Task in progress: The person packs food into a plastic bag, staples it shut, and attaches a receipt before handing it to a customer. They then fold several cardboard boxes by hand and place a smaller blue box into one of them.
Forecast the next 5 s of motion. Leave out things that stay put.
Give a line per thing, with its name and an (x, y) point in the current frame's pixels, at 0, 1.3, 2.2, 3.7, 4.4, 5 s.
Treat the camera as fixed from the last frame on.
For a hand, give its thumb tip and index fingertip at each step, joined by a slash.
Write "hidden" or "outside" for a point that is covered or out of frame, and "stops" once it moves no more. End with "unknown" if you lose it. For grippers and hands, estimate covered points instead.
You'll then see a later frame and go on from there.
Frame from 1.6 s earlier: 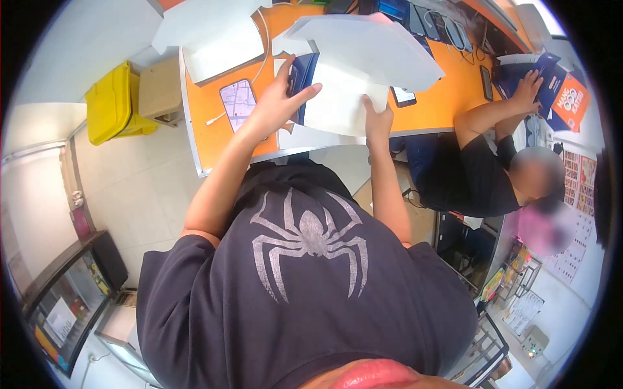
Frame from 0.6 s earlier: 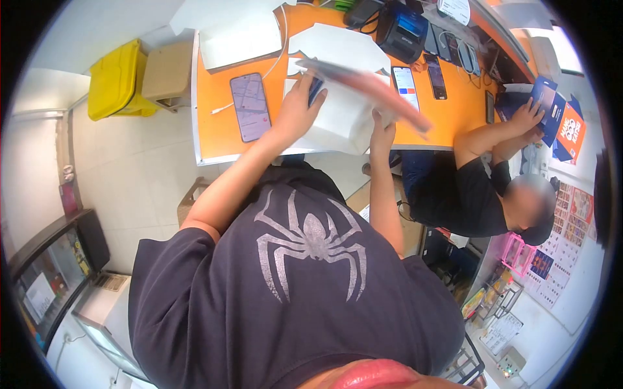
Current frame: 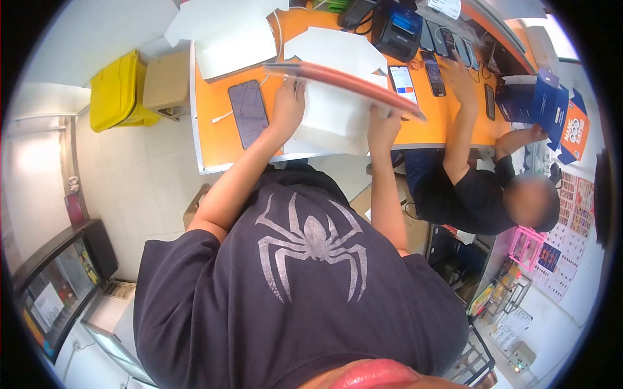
blue and orange cardboard food box with white interior: (339, 105) (304, 47) stops
blue and orange cardboard food box with white interior: (232, 39) (211, 48) (285, 58) (377, 75) (383, 69) (382, 70)
left hand: (304, 83)/(300, 76) (171, 69)/(164, 65) (204, 63)/(219, 47) (342, 149)/(332, 42) (345, 133)/(333, 44) (350, 124)/(339, 50)
right hand: (370, 102)/(384, 99) (338, 69)/(345, 51) (348, 63)/(362, 36) (415, 98)/(397, 84) (425, 95)/(405, 81) (418, 101)/(398, 89)

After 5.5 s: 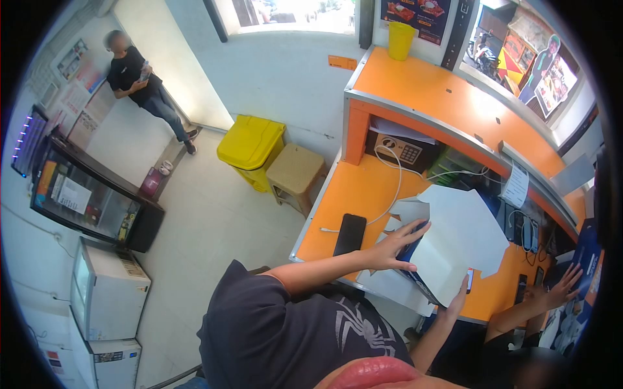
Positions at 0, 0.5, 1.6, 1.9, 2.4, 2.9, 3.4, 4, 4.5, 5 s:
blue and orange cardboard food box with white interior: (449, 247) (448, 248) (449, 253) (449, 251) (446, 254) (435, 250) (427, 246) stops
right hand: (467, 276)/(458, 264) (466, 277)/(457, 265) (468, 281)/(461, 269) (475, 276)/(471, 267) (476, 272)/(473, 265) (466, 265)/(462, 259) (458, 259)/(454, 255) stops

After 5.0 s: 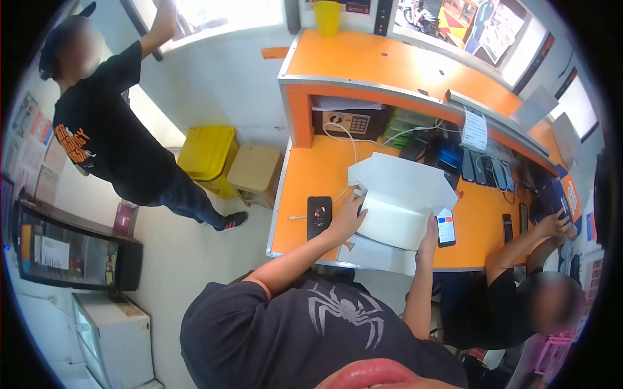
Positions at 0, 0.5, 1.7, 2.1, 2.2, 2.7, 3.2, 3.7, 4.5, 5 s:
left hand: (369, 212)/(366, 197) (366, 198)/(368, 189) (367, 193)/(375, 190) (363, 196)/(372, 193) (362, 197)/(373, 193) (363, 203)/(366, 197) (371, 207)/(366, 198) (380, 221)/(365, 197) (371, 245)/(363, 196) (371, 245)/(363, 197)

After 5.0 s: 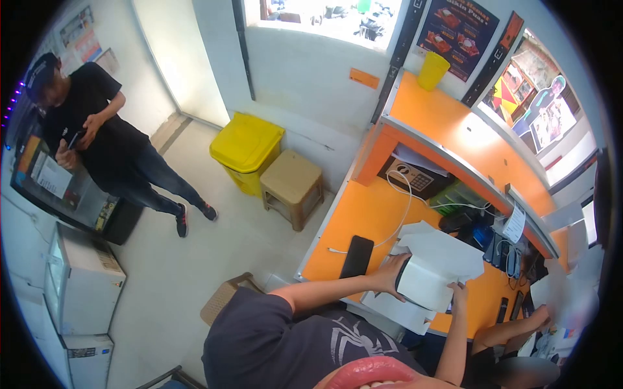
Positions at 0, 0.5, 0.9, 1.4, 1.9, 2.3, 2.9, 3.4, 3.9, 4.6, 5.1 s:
left hand: (402, 300)/(409, 254) (402, 301)/(411, 253) (403, 297)/(411, 252) (405, 287)/(414, 244) (432, 310)/(457, 294) (429, 307)/(448, 294) (429, 306)/(440, 297) (425, 307)/(438, 297) (424, 306)/(438, 297) stops
right hand: (450, 285)/(449, 282) (452, 286)/(451, 274) (450, 274)/(444, 272) (451, 279)/(445, 280) (447, 286)/(442, 284) (435, 300)/(443, 289) (427, 311)/(432, 306) (423, 310)/(427, 308) stops

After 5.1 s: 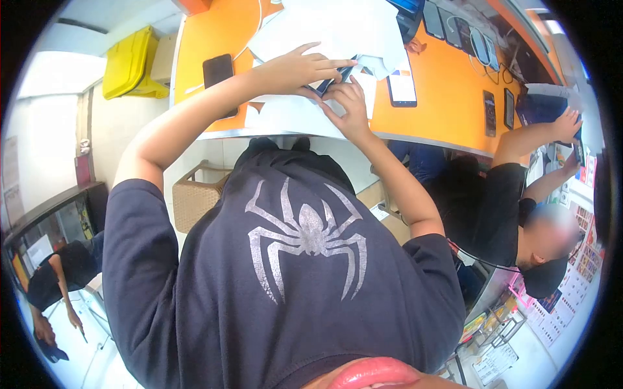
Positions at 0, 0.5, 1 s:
left hand: (315, 99)/(334, 81) (348, 83)/(349, 64) (270, 49)/(264, 38)
right hand: (323, 105)/(326, 99) (347, 93)/(346, 93) (350, 64)/(365, 63)

